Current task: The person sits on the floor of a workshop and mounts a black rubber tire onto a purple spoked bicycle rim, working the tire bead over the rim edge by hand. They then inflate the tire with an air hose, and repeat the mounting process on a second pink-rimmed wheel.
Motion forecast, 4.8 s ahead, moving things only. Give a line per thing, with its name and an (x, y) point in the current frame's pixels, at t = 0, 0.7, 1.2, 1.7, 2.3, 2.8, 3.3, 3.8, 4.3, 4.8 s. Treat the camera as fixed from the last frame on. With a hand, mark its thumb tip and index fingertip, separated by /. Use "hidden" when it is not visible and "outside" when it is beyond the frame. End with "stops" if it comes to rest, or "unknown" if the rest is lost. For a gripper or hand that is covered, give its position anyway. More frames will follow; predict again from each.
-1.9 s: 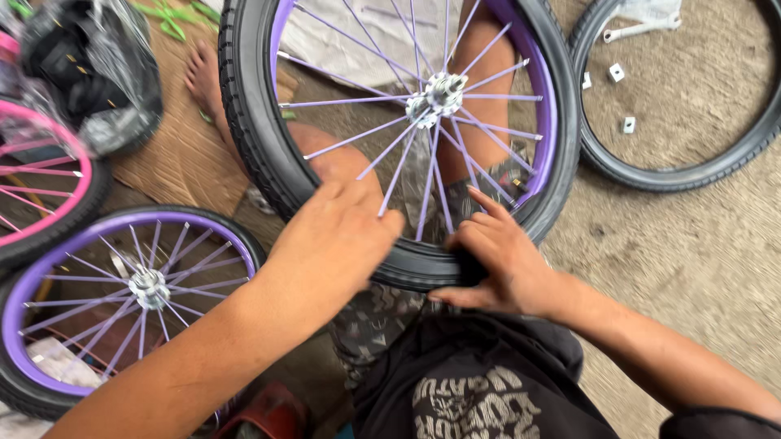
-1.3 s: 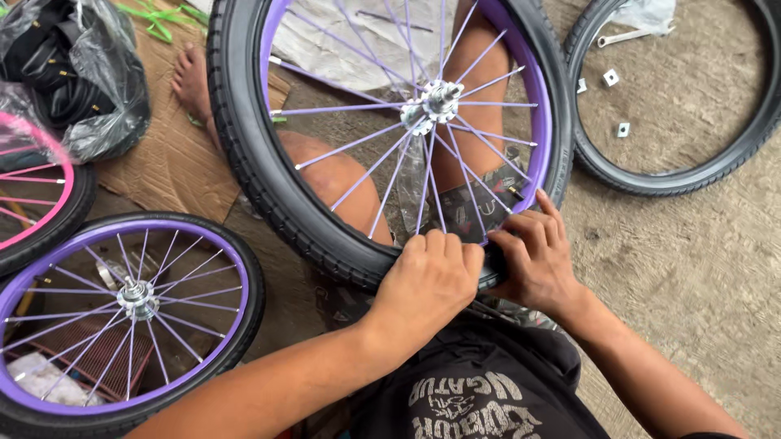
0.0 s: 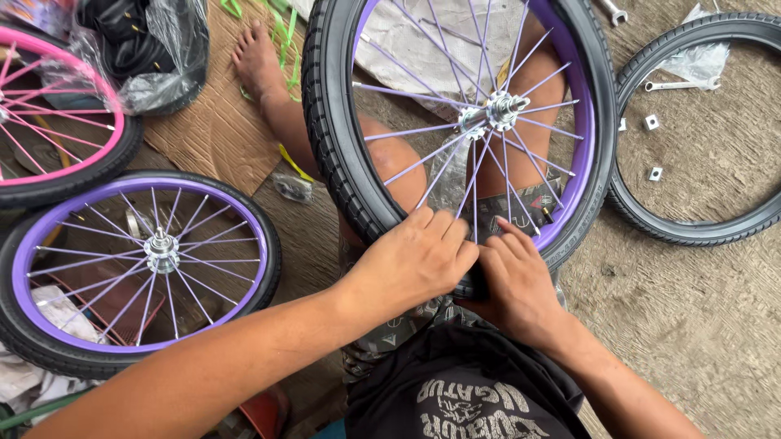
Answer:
purple spoked wheel with black tire: (483, 117) (483, 116) (482, 115) (502, 91) (402, 149) (359, 95) (380, 115) (379, 86) (411, 89) (417, 105)
left hand: (449, 257)/(445, 252) (448, 255)/(448, 245) (424, 248)/(420, 237) (430, 134)/(433, 83) (385, 173)/(367, 139) (338, 59)/(322, 9) (358, 134)/(342, 107) (357, 76)/(323, 40) (376, 95)/(358, 76) (359, 134)/(351, 106)
right hand: (462, 301)/(474, 254) (452, 297)/(463, 249) (450, 296)/(461, 244) (542, 149)/(550, 93) (427, 160)/(424, 125) (386, 40)/(400, 13) (458, 127)/(440, 91) (422, 47)/(423, 21) (442, 66)/(452, 58) (459, 100)/(431, 61)

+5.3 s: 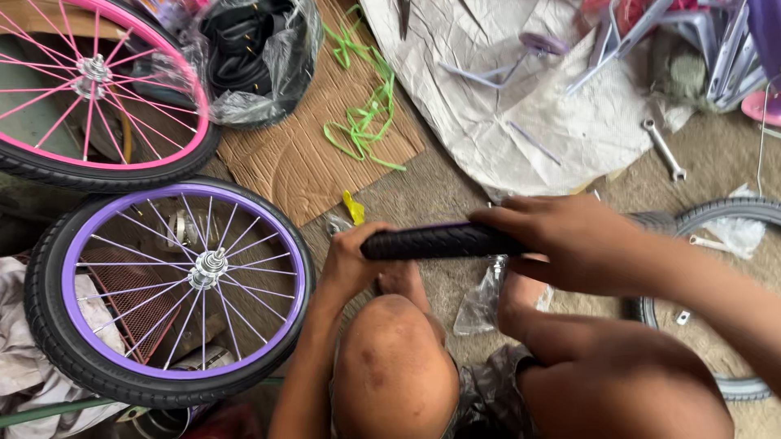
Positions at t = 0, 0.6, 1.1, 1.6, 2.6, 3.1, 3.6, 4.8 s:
purple spoked wheel with black tire: (494, 240) (505, 253) (509, 283) (514, 195) (493, 199) (513, 217) stops
left hand: (393, 253)/(389, 230) (381, 249)/(383, 229) (406, 230)/(413, 243) (402, 133)/(384, 129) (397, 211)/(387, 174) (471, 222)/(463, 184) (451, 220)/(448, 189) (476, 232)/(453, 195)
right hand: (516, 270)/(477, 214) (631, 295)/(614, 239) (621, 238)/(610, 248) (659, 169)/(654, 150) (611, 213)/(624, 184) (494, 232)/(485, 179) (491, 225)/(497, 189) (532, 230)/(544, 183)

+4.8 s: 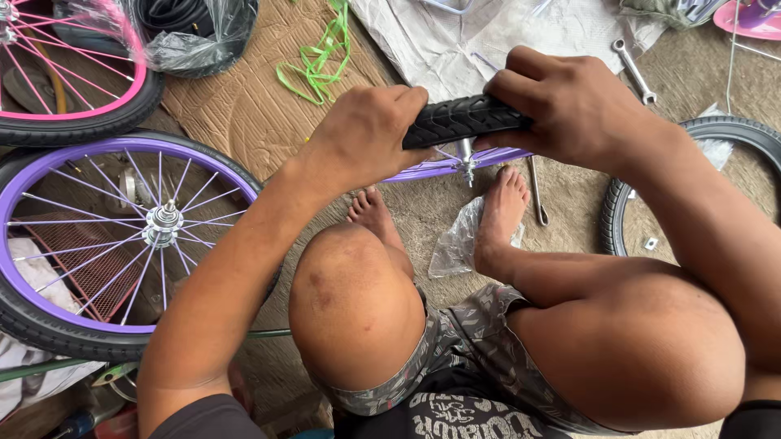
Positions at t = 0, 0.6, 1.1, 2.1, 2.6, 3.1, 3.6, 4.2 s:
purple spoked wheel with black tire: (467, 134) (456, 134) (457, 132) (444, 147) (437, 155) (470, 132) (476, 126) (478, 126)
left hand: (433, 159)/(405, 119) (413, 95)/(420, 79) (416, 103)/(417, 88) (375, 166)/(374, 129) (411, 189)/(378, 152) (448, 138)/(414, 108) (462, 101)/(423, 92) (466, 103)/(425, 92)
right hand: (488, 149)/(498, 95) (473, 118)/(458, 65) (464, 100)/(441, 60) (445, 123)/(444, 112) (423, 171)/(440, 134) (467, 137)/(494, 83) (474, 106)/(523, 71) (476, 103)/(521, 62)

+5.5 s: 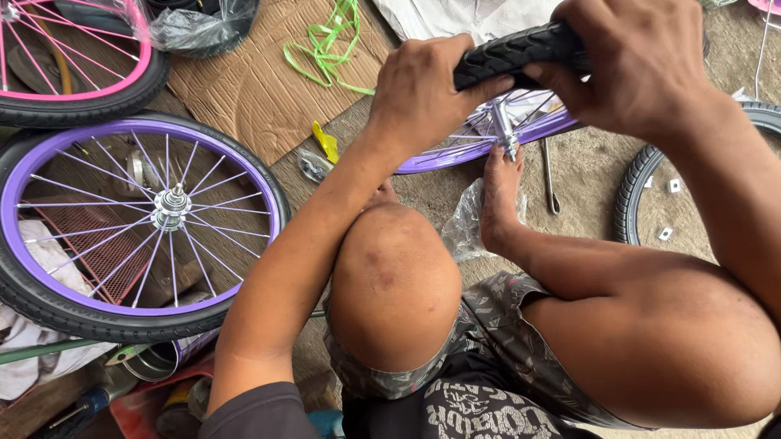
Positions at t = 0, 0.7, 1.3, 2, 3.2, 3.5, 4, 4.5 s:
purple spoked wheel with black tire: (502, 107) (500, 113) (519, 116) (486, 99) (493, 106) (476, 144) (452, 169) (448, 211)
left hand: (510, 86)/(468, 68) (509, 104)/(516, 39) (513, 133)/(521, 52) (474, 72)/(447, 48) (478, 93)/(471, 91) (440, 183)/(447, 169) (414, 286)/(405, 264) (457, 345)/(405, 307)
right hand: (541, 71)/(578, 31) (530, 93)/(556, 45) (564, 84)/(595, 68) (517, 79)/(564, 25) (511, 60)/(496, 64) (470, 145)/(460, 147) (433, 190)/(428, 188) (397, 237)/(431, 223)

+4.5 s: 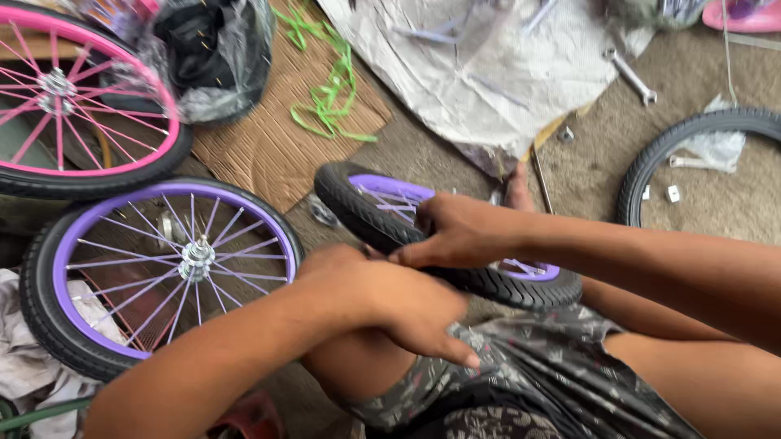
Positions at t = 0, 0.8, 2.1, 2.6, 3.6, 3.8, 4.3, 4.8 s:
purple spoked wheel with black tire: (447, 235) (445, 213) (435, 199) (444, 219) (447, 231) (448, 228) (440, 221) (450, 142)
left hand: (469, 364)/(418, 333) (425, 240)/(433, 207) (420, 224)/(425, 172) (416, 251)/(411, 229) (420, 271)/(423, 239) (425, 264)/(435, 231) (426, 252)/(439, 215) (457, 93)/(451, 63)
right hand: (401, 264)/(433, 249) (459, 248)/(454, 217) (444, 229)/(441, 181) (447, 260)/(432, 218) (449, 272)/(456, 240) (451, 269)/(457, 238) (452, 264)/(452, 222) (463, 93)/(492, 80)

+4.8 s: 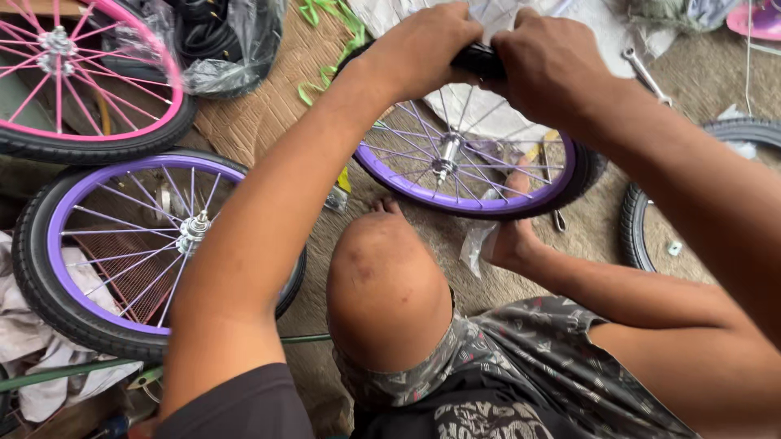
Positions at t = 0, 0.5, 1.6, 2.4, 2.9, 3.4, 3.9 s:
purple spoked wheel with black tire: (461, 132) (457, 137) (448, 164) (465, 130) (457, 128) (474, 148) (478, 99)
left hand: (472, 82)/(469, 50) (464, 97)/(460, 60) (432, 190)/(419, 144) (432, 132)/(416, 107) (412, 117)/(401, 79) (447, 175)/(435, 142) (429, 82)/(414, 56)
right hand: (479, 82)/(510, 71) (469, 87)/(482, 61) (451, 178)/(439, 137) (456, 122)/(462, 105) (437, 99)/(432, 77) (490, 159)/(490, 136) (451, 63)/(458, 51)

